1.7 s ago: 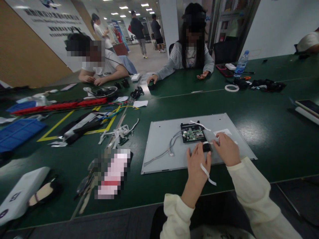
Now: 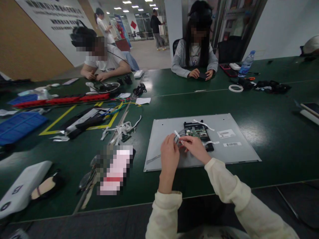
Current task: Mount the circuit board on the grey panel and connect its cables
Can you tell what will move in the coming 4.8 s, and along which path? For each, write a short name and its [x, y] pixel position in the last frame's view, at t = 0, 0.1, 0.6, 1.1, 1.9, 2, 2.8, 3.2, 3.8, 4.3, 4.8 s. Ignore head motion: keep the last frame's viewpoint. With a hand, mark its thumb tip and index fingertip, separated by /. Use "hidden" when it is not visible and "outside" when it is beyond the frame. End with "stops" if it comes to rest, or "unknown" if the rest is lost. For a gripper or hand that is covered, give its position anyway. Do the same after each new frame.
white tape strip: [178, 136] [178, 136] [177, 135] [177, 135] [179, 141] [179, 141] [182, 146] [182, 146] [179, 140] stops
left hand: [174, 143]/[177, 134] [175, 143]/[178, 134] [174, 139]/[176, 131] [176, 140]/[179, 134] [176, 137]/[178, 132] [177, 138]/[179, 132] [182, 140]/[179, 131] [182, 141]/[179, 131] [180, 148]/[177, 132] [177, 140]/[177, 131] [177, 139]/[177, 131]
right hand: [182, 142]/[178, 140] [182, 142]/[178, 140] [180, 144]/[176, 139] [180, 145]/[176, 140] [182, 148]/[178, 141] [182, 150]/[178, 142] [187, 155]/[181, 148] [187, 156]/[180, 148] [186, 157]/[178, 154] [185, 157]/[179, 155] [185, 157]/[178, 157]

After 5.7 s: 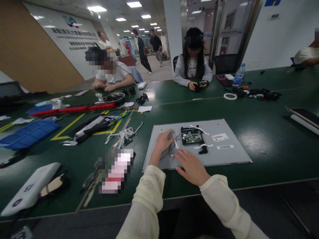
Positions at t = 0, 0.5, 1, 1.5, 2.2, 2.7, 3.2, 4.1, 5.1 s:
grey metal panel: [193, 145] [192, 143] [192, 142] [207, 135] [224, 131] [230, 129] [236, 127] [235, 121] [235, 121]
circuit board on black bracket with cables: [192, 137] [191, 137] [191, 137] [204, 130] [224, 126] [232, 125] [242, 125] hidden hidden
white tape strip: [175, 142] [174, 141] [173, 139] [184, 127] [204, 117] [211, 115] [219, 115] [227, 113] [227, 113]
white tape strip: [199, 129] [198, 129] [198, 128] [211, 124] [233, 120] [241, 120] [249, 121] hidden hidden
white tape strip: [204, 145] [202, 145] [203, 144] [212, 138] [232, 135] [239, 134] [248, 136] hidden hidden
left hand: [173, 138]/[172, 130] [168, 133]/[169, 129] [163, 134]/[164, 129] [164, 135]/[164, 131] [167, 136]/[168, 132] [168, 137]/[169, 133] [169, 138]/[170, 133] [174, 141]/[177, 139] [175, 140]/[178, 139]
right hand: [176, 168]/[173, 156] [179, 171]/[174, 154] [180, 168]/[173, 151] [186, 149]/[185, 136] [202, 132]/[204, 123] [208, 128]/[211, 121] [217, 126]/[219, 120] unknown

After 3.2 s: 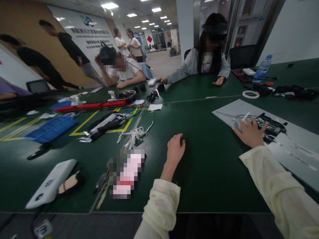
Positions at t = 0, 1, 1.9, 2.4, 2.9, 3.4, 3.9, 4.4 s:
grey metal panel: [273, 135] [281, 133] stops
circuit board on black bracket with cables: [269, 128] hidden hidden hidden [253, 113] [209, 137] [210, 139] [209, 141]
white tape strip: [246, 117] [258, 115] stops
white tape strip: [280, 124] hidden hidden hidden [264, 108] [218, 129] [218, 134] [218, 134]
white tape strip: [279, 142] hidden hidden hidden [255, 131] [222, 149] [222, 154] [222, 154]
left hand: [184, 140]/[184, 135] [190, 143]/[193, 141] [190, 143]/[193, 141] [190, 143]/[193, 141] [189, 140]/[192, 137] [198, 143]/[197, 131] [202, 149]/[203, 136] [202, 149]/[203, 136]

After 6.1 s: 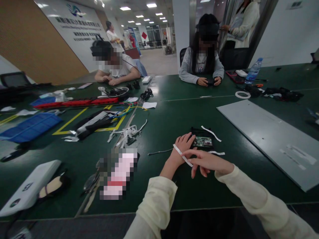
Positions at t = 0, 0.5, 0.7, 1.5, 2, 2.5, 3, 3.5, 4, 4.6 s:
white tape strip: [211, 133] [211, 133] [211, 132] [187, 135] [178, 147] [182, 147] [185, 147] stops
white tape strip: [215, 153] [215, 153] [215, 153] [215, 153] [215, 153] [215, 153] [213, 152] [212, 151] [185, 141] [186, 144]
right hand: [188, 161]/[183, 156] [217, 131]/[215, 128] [214, 133]/[213, 130] [193, 142]/[190, 139] [186, 152]/[184, 146] unknown

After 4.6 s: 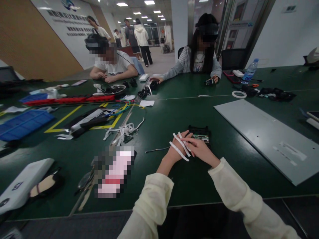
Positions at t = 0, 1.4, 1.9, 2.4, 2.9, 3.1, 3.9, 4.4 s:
grey metal panel: [266, 134] [266, 134] [267, 133] [267, 133] [237, 136] [223, 139] [207, 142] [203, 140]
circuit board on black bracket with cables: [200, 137] [201, 137] [205, 137] [207, 134] [206, 131] [203, 129] [214, 133] [210, 132]
white tape strip: [179, 151] [178, 150] [181, 142] [180, 139] [175, 139] [172, 136] [188, 137] [186, 138]
white tape strip: [181, 144] [182, 143] [185, 137] [184, 134] [179, 132] [176, 129] [192, 132] [189, 133]
white tape strip: [183, 141] [186, 140] [191, 134] [192, 130] [189, 127] [187, 124] [201, 127] [198, 128]
left hand: [192, 147]/[194, 135] [192, 145]/[193, 133] [198, 147]/[197, 125] [198, 146]/[198, 122] [196, 144]/[194, 117] [194, 141]/[192, 114] [207, 144]/[205, 120] [204, 144]/[200, 120]
right hand: [185, 144]/[181, 140] [208, 133]/[204, 124] [243, 126]/[247, 122] [238, 127]/[241, 122] [217, 142]/[216, 132] [208, 153]/[204, 140] [238, 141]/[237, 132] [232, 138]/[229, 128]

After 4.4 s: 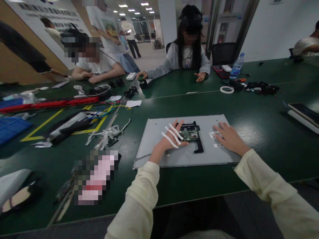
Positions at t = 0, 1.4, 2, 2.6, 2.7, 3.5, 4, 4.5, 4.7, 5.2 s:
white tape strip: [170, 140] [137, 179] [153, 160] [173, 142] [172, 142] [177, 143] [174, 143] [191, 175] [196, 176] [195, 175]
white tape strip: [173, 135] [141, 168] [156, 149] [177, 137] [176, 137] [177, 135] [174, 135] [192, 163] stops
white tape strip: [176, 131] [144, 161] [160, 144] [180, 133] [179, 134] [180, 131] [193, 124] [199, 143] stops
left hand: [188, 145]/[184, 121] [157, 161]/[156, 148] [171, 144]/[169, 129] [190, 139]/[188, 127] [190, 139]/[187, 126] [185, 133]/[184, 118] [182, 130]/[181, 119] [198, 155]/[199, 144] [203, 158]/[199, 145] [202, 158]/[198, 145]
right hand: [217, 136]/[215, 127] [194, 139]/[193, 123] [193, 141]/[191, 122] [192, 141]/[190, 122] [192, 141]/[190, 123] [186, 134]/[186, 135] [200, 129]/[200, 132] [204, 139]/[205, 142] [203, 140]/[205, 143] [207, 141]/[209, 139]

